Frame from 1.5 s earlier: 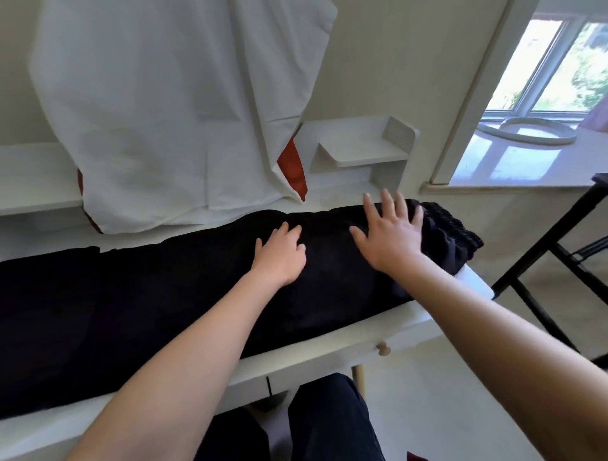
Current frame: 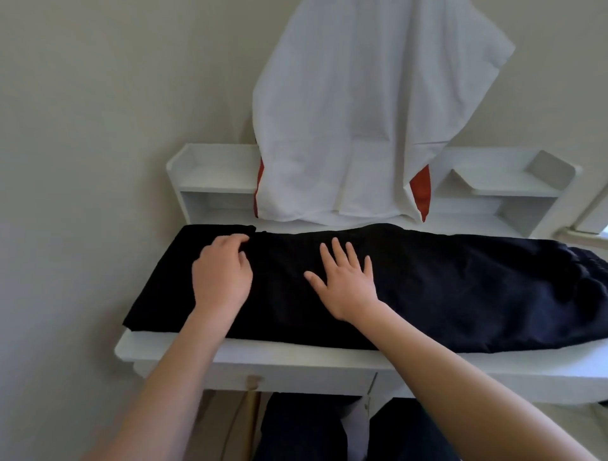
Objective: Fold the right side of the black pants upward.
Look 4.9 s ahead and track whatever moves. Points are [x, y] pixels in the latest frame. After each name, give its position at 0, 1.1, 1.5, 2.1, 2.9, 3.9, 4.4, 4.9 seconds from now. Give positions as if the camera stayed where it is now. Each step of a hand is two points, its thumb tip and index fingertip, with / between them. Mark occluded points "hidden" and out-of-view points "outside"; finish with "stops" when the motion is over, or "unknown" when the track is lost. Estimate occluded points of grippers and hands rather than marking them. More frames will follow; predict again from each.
black pants: [385, 285] [308, 297] [329, 301] [358, 292] [351, 287] [360, 291] [362, 293] [355, 291]
left hand: [241, 249]/[244, 232] [152, 230]/[149, 205] [240, 245]/[226, 217] [268, 248]/[259, 241] [271, 275]/[260, 248] [261, 271]/[256, 249] [233, 275]/[205, 275] [214, 250]/[204, 252]
right hand: [308, 270]/[325, 243] [193, 270]/[212, 254] [243, 242]/[219, 248] [279, 246]/[268, 252] [265, 254]/[272, 236] [276, 298]/[280, 265] [272, 297]/[280, 264] [248, 288]/[259, 260]

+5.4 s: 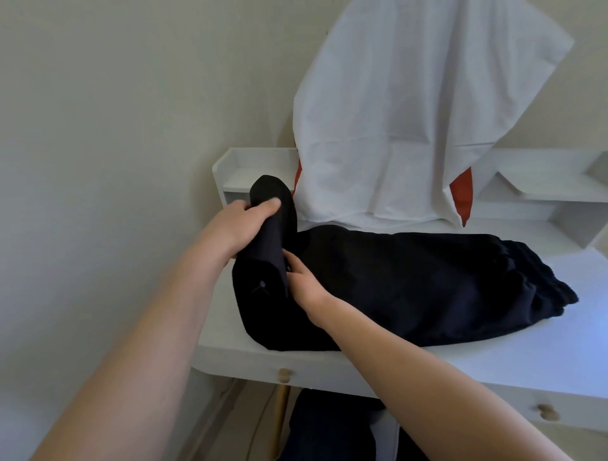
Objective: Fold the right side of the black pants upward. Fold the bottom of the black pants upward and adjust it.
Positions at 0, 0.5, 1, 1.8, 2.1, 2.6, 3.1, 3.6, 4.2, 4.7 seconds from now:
black pants: [380, 285] [394, 278] [406, 280] [414, 284] [405, 284] [408, 289] [420, 289] [400, 290] [391, 290] [387, 289]
left hand: [280, 196]/[271, 217] [323, 225]/[298, 209] [350, 249]/[328, 225] [350, 266]/[338, 236] [350, 270]/[338, 242] [348, 272]/[340, 246] [348, 270]/[342, 242] [354, 277]/[354, 244] [375, 239]/[363, 235] [370, 237]/[369, 233]
right hand: [276, 278]/[279, 253] [347, 228]/[323, 241] [359, 240]/[343, 251] [372, 253]/[380, 229] [341, 245]/[345, 227] [354, 269]/[357, 245] [370, 260]/[373, 242] [400, 251]/[415, 238] [380, 272]/[390, 248] [381, 290]/[390, 260]

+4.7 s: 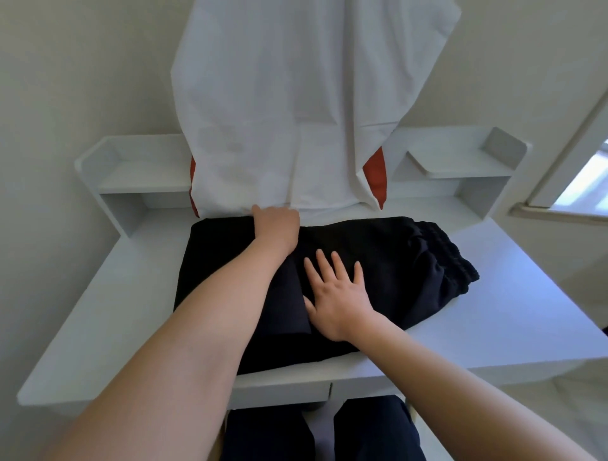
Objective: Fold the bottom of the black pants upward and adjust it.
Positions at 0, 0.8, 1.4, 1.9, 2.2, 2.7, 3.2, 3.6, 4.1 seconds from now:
black pants: [309, 285] [297, 293] [301, 297] [278, 297] [259, 298] [270, 301] [274, 300] [278, 296] [274, 289]
left hand: [288, 230]/[288, 226] [349, 261]/[336, 233] [393, 277]/[378, 246] [364, 289]/[354, 256] [297, 257]/[309, 241] [193, 275]/[165, 256] [175, 271]/[146, 273] [176, 272]/[172, 281] [187, 253]/[189, 254]
right hand: [299, 290]/[308, 255] [380, 258]/[391, 229] [389, 246]/[390, 219] [365, 259]/[372, 231] [322, 244]/[326, 217] [225, 256]/[249, 265] [240, 270]/[271, 239] [242, 270]/[257, 245] [219, 245]/[245, 227]

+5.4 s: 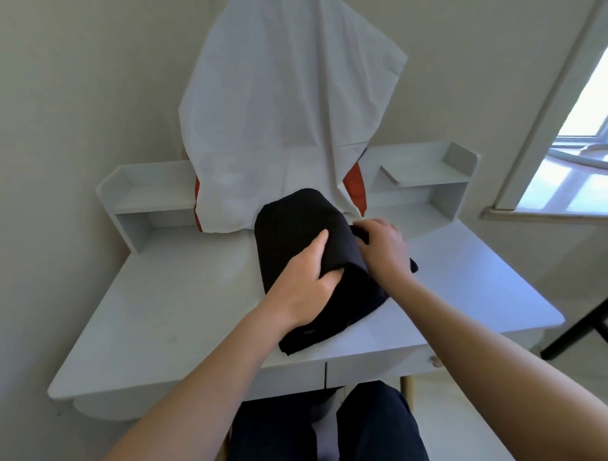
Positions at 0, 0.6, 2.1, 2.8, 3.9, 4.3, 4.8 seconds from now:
left hand: [344, 264]/[327, 222] [366, 263]/[358, 229] [357, 261]/[337, 239] [264, 229]/[258, 243] [312, 244]/[302, 219] [305, 246]/[294, 223] [311, 247]/[303, 235]
right hand: [355, 235]/[350, 227] [362, 250]/[363, 251] [376, 245]/[401, 218] [382, 227]/[397, 216] [327, 238]/[340, 214] [351, 238]/[365, 216] [360, 243]/[370, 255]

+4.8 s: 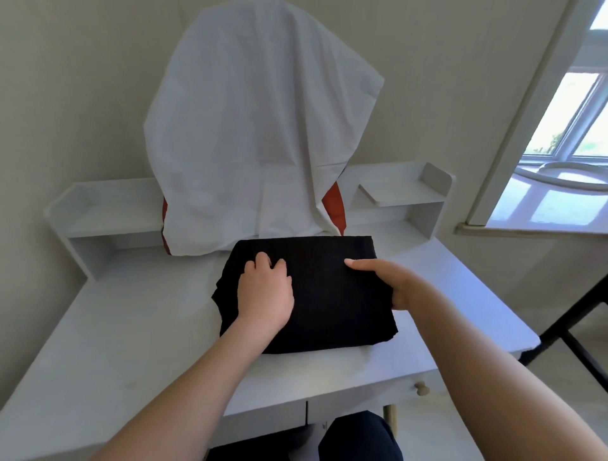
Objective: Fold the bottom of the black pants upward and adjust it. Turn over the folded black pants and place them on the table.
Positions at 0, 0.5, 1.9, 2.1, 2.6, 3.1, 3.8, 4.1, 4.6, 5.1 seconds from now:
black pants: [309, 293] [306, 243] [286, 293] [281, 292] [280, 293] [276, 295] [275, 301] [276, 299] [275, 295] [221, 288]
left hand: [290, 273]/[282, 259] [278, 184]/[315, 202] [238, 258]/[232, 262] [226, 255]/[223, 261] [249, 235]/[227, 247] [225, 243]/[220, 256] [271, 280]/[264, 252] [253, 287]/[249, 260] [223, 286]/[206, 307] [158, 283]/[155, 298]
right hand: [341, 268]/[351, 278] [343, 170]/[315, 208] [322, 239]/[327, 244] [320, 241]/[325, 246] [307, 225]/[318, 243] [297, 234]/[309, 252] [273, 277]/[278, 247] [306, 273]/[315, 246] [316, 266]/[337, 280] [269, 259]/[283, 265]

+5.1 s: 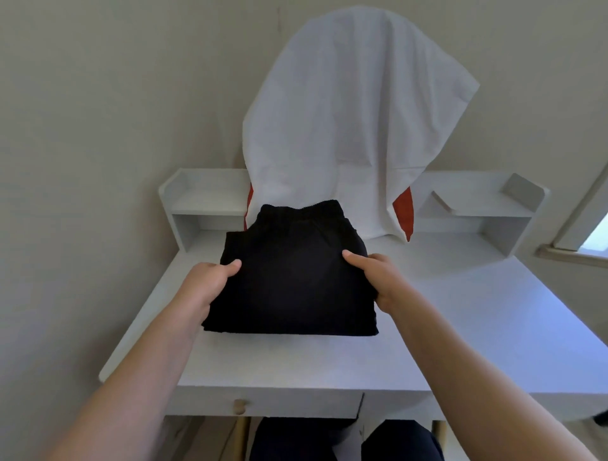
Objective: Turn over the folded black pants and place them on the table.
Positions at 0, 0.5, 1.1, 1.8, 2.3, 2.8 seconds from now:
black pants: [293, 274] [232, 273] [229, 278] [230, 279] [235, 284] [236, 281]
left hand: [242, 261]/[235, 274] [177, 262]/[168, 275] [173, 268]/[165, 280] [215, 242]/[209, 224] [227, 254]/[217, 235] [220, 229]/[212, 217]
right hand: [340, 253]/[350, 261] [277, 251]/[282, 257] [271, 252]/[279, 262] [245, 244]/[252, 216] [243, 253]/[252, 231] [251, 230]/[254, 220]

